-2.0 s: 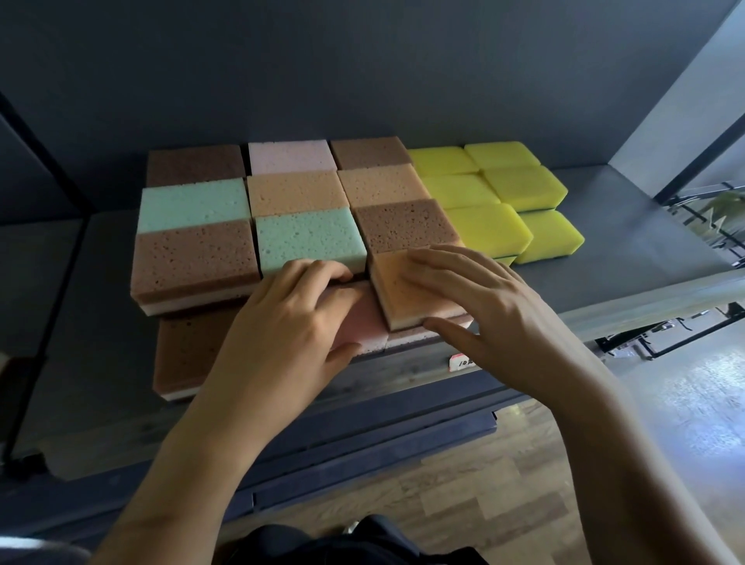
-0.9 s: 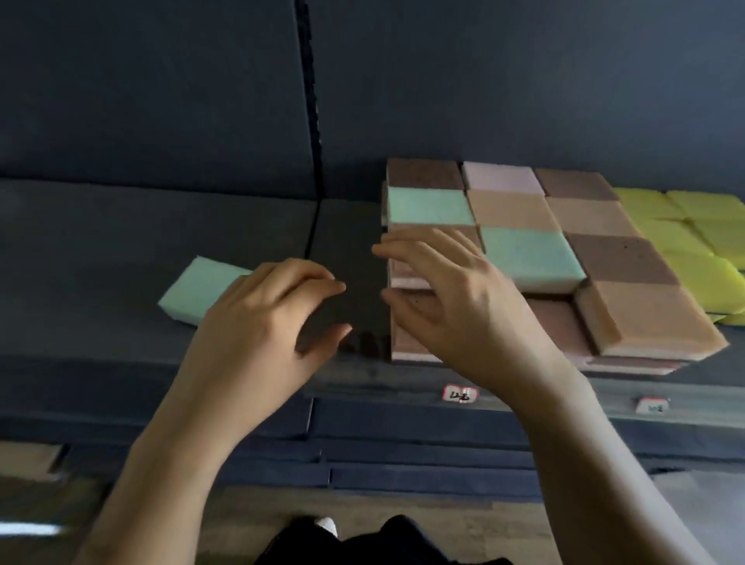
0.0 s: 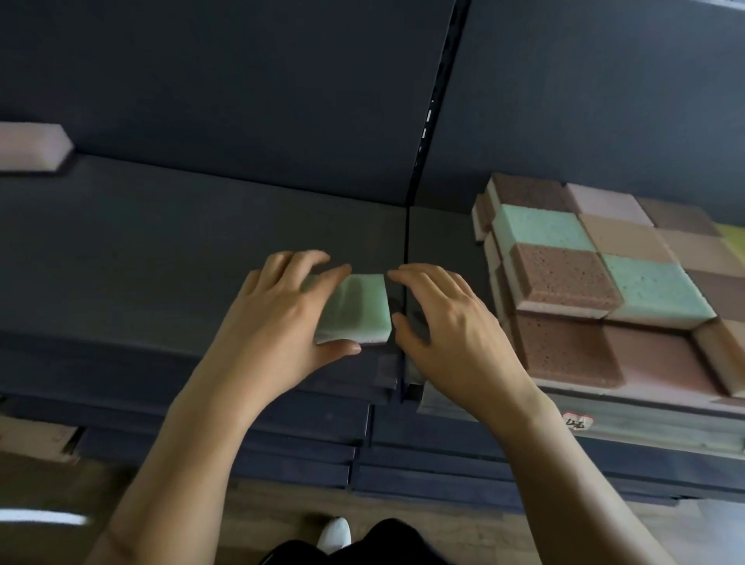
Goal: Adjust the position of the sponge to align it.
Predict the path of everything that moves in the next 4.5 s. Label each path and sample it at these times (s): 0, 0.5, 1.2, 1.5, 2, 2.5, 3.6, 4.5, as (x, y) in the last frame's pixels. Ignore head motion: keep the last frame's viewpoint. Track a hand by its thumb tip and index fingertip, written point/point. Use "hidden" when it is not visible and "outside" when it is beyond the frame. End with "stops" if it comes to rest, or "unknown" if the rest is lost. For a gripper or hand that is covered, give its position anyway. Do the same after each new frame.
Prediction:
mint green sponge: (352, 309) (431, 299) (727, 360) (739, 364) (737, 364) (723, 355) hidden hidden
left hand: (352, 351)/(342, 272) (423, 341)/(413, 266) (688, 396)/(672, 323) (698, 400)/(691, 330) (694, 396)/(693, 332) (698, 387)/(683, 328) (139, 456)/(88, 416) outside
right hand: (400, 314)/(396, 272) (494, 309)/(492, 258) outside outside outside (740, 401)/outside (174, 423)/(140, 350) outside

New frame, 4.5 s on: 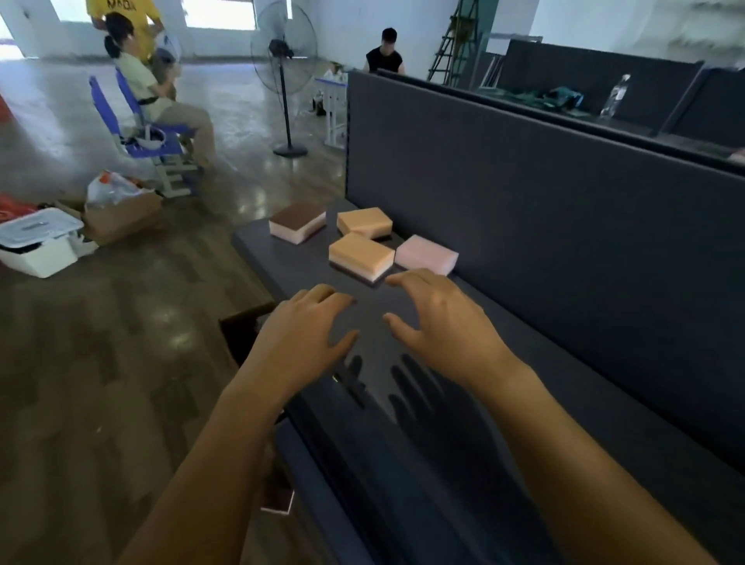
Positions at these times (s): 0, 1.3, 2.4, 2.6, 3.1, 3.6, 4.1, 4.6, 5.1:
pink sponge: (426, 255) (424, 259) outside hidden hidden hidden hidden hidden hidden
orange sponge: (361, 256) (363, 254) outside outside outside hidden hidden hidden hidden
left hand: (360, 328)/(357, 293) (365, 277)/(380, 247) outside unknown
right hand: (385, 312)/(389, 275) (413, 275)/(433, 252) unknown

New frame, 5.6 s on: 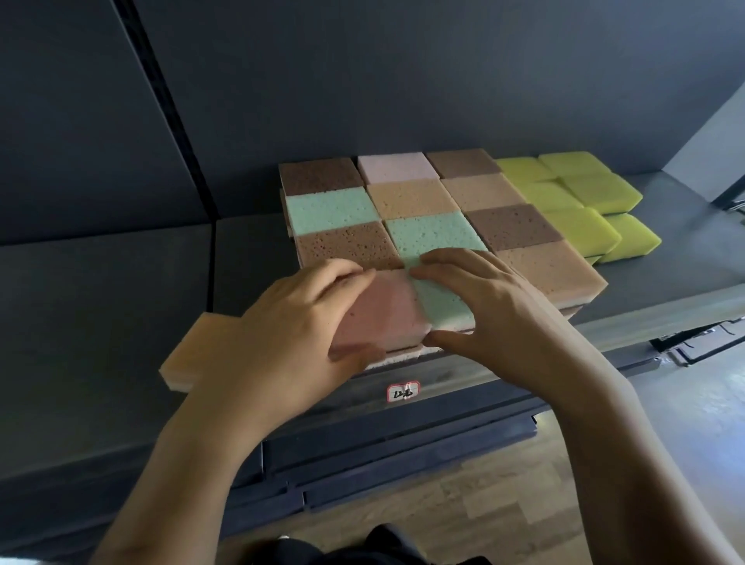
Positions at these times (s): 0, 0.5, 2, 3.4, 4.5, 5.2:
orange sponge: (207, 352) (207, 352) (191, 372) outside (739, 253) (656, 271)
left hand: (386, 352)/(373, 270) (387, 348)/(388, 298) (233, 413)/(232, 304) outside/(709, 275) (680, 299)/(658, 225) (585, 315)/(563, 251)
right hand: (420, 341)/(414, 269) (422, 342)/(416, 271) (221, 373)/(216, 299) outside (694, 292)/(682, 237) (627, 302)/(616, 265)

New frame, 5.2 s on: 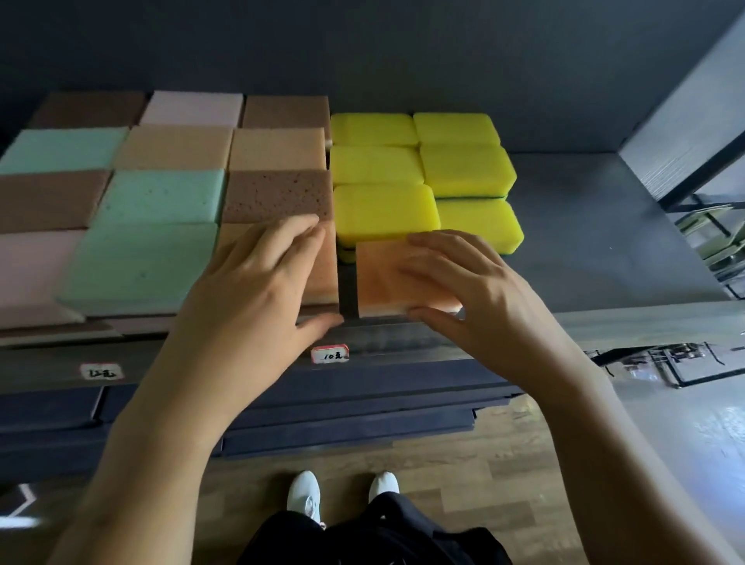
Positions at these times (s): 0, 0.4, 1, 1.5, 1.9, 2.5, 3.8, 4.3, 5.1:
tan-orange sponge: (285, 266) (287, 267) (292, 264) (257, 273) stops
orange sponge: (405, 277) (398, 279) (384, 281) hidden hidden hidden hidden hidden hidden
left hand: (328, 319)/(312, 234) (314, 306)/(311, 244) (315, 304)/(311, 245) (125, 318)/(100, 279) outside outside outside outside outside
right hand: (414, 311)/(403, 262) (404, 314)/(396, 264) (381, 311)/(378, 279) (174, 307)/(161, 270) outside outside outside outside outside

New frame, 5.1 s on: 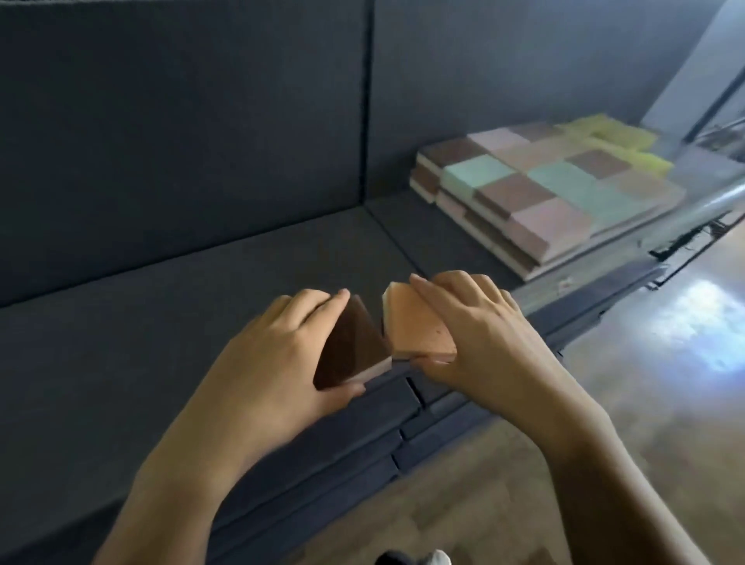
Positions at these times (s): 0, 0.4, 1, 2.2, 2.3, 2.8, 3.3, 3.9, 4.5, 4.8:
orange sponge: (419, 323) (696, 327) outside outside outside outside outside outside outside outside
brown and pink sponge: (352, 345) (641, 333) (729, 250) outside outside outside outside (694, 166) (676, 177) (685, 177)
left hand: (369, 388)/(356, 282) (656, 375)/(644, 281) (725, 277)/(742, 212) outside/(737, 134) outside/(737, 136) outside outside/(728, 106) (708, 183)/(683, 136) (681, 193)/(669, 146) (700, 181)/(682, 149)
right hand: (411, 362)/(411, 270) (664, 364)/(683, 280) (744, 287)/outside outside/(743, 133) outside/(742, 134) outside (726, 165)/(725, 117) (701, 180)/(695, 136) (710, 180)/(701, 138) (711, 180)/(703, 136)

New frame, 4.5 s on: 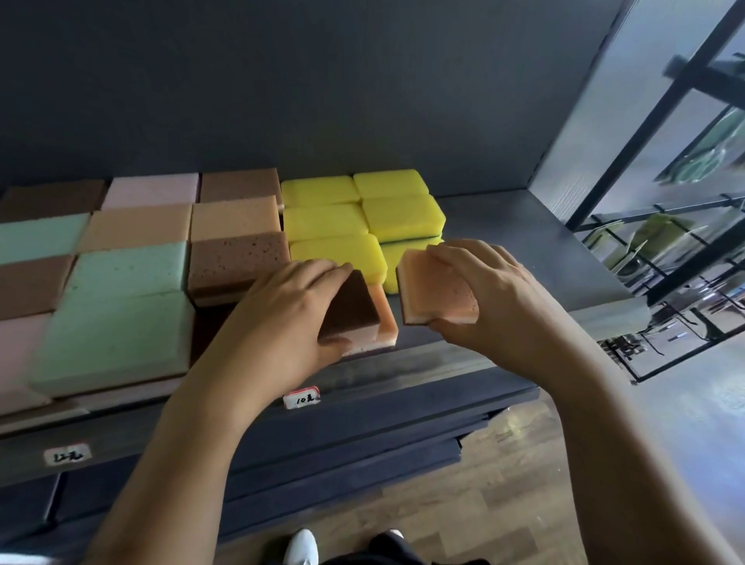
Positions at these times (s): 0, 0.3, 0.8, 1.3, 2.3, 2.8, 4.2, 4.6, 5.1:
orange sponge: (438, 288) (449, 287) (446, 294) (431, 306) (417, 302) stops
brown and pink sponge: (348, 312) (363, 316) (365, 315) (363, 316) (343, 308) (322, 314) (335, 309) (318, 306) (278, 317)
left hand: (352, 341)/(353, 257) (384, 329)/(385, 265) (397, 329)/(388, 279) (388, 324)/(386, 283) (369, 340)/(345, 260) (302, 351)/(292, 288) (300, 357)/(295, 264) (295, 365)/(257, 254) (214, 392)/(180, 302)
right hand: (428, 325)/(432, 250) (434, 325)/(435, 248) (434, 332)/(424, 264) (423, 341)/(410, 273) (401, 324)/(396, 259) (340, 343)/(321, 279) (364, 306)/(351, 265) (313, 343)/(307, 274) (274, 350)/(264, 296)

